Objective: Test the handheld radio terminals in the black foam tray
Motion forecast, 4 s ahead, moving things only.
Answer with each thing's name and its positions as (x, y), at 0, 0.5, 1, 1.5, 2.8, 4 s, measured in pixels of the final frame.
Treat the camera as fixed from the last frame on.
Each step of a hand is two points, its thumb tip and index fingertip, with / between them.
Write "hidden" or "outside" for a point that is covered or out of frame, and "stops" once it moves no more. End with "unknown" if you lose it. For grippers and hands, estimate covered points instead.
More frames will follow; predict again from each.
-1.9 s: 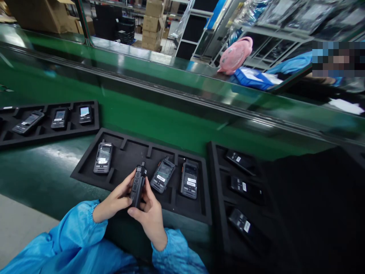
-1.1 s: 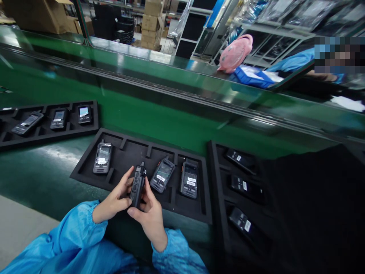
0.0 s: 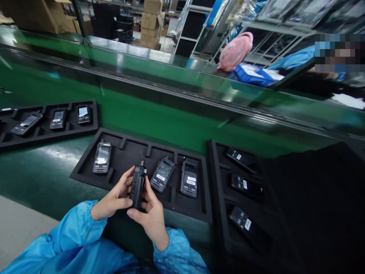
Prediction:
left hand: (130, 199)/(136, 166) (134, 201)/(132, 159) (133, 201)/(131, 160) (135, 201)/(131, 161) (131, 192)/(135, 165) (135, 200)/(135, 164)

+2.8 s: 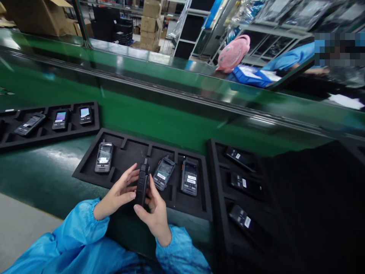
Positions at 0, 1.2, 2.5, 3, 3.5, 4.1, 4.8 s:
black handheld radio terminal: (143, 184) (142, 186) (143, 187) (141, 185) (131, 154) (128, 158) (128, 158)
black handheld radio terminal: (164, 173) (164, 173) (164, 173) (164, 173) (163, 171) (140, 177) (137, 180)
left hand: (133, 190)/(136, 164) (137, 197)/(137, 163) (140, 202)/(136, 163) (137, 194)/(135, 162) (135, 161)/(125, 139) (139, 174)/(141, 169) (137, 173)/(140, 173)
right hand: (132, 205)/(146, 174) (131, 207)/(144, 174) (133, 209)/(142, 175) (131, 212)/(141, 174) (151, 175)/(168, 163) (139, 193)/(154, 171) (148, 195)/(139, 194)

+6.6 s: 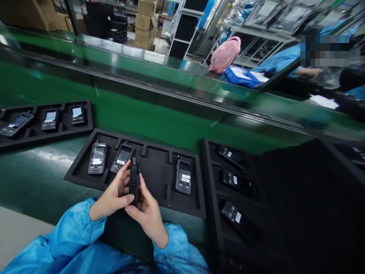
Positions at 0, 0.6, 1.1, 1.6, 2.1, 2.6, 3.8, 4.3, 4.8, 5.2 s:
black handheld radio terminal: (134, 184) (134, 184) (136, 185) (135, 183) (135, 182) (154, 161) (151, 165) stops
black handheld radio terminal with two white labels: (184, 177) (184, 177) (184, 177) (184, 177) (184, 177) (185, 171) (134, 182) (133, 181) (132, 182) (138, 185)
left hand: (134, 193)/(130, 159) (134, 197)/(131, 161) (134, 199)/(132, 162) (133, 193)/(131, 160) (138, 185)/(131, 153) (160, 169)/(152, 145) (139, 182)/(135, 168) (138, 182)/(130, 166) (135, 180)/(132, 168) (134, 189)/(139, 166)
right hand: (122, 212)/(135, 174) (126, 207)/(136, 171) (124, 210)/(131, 179) (128, 210)/(132, 175) (155, 185)/(157, 170) (177, 178)/(194, 168) (133, 201)/(141, 195) (138, 199)/(138, 190) (134, 202)/(140, 181) (130, 207)/(140, 176)

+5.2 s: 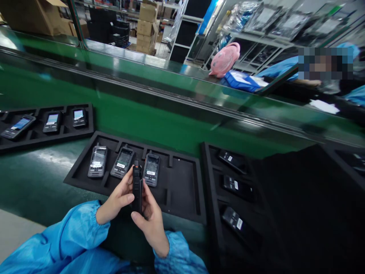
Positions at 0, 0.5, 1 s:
left hand: (133, 193)/(139, 169) (137, 199)/(139, 167) (137, 203)/(135, 167)

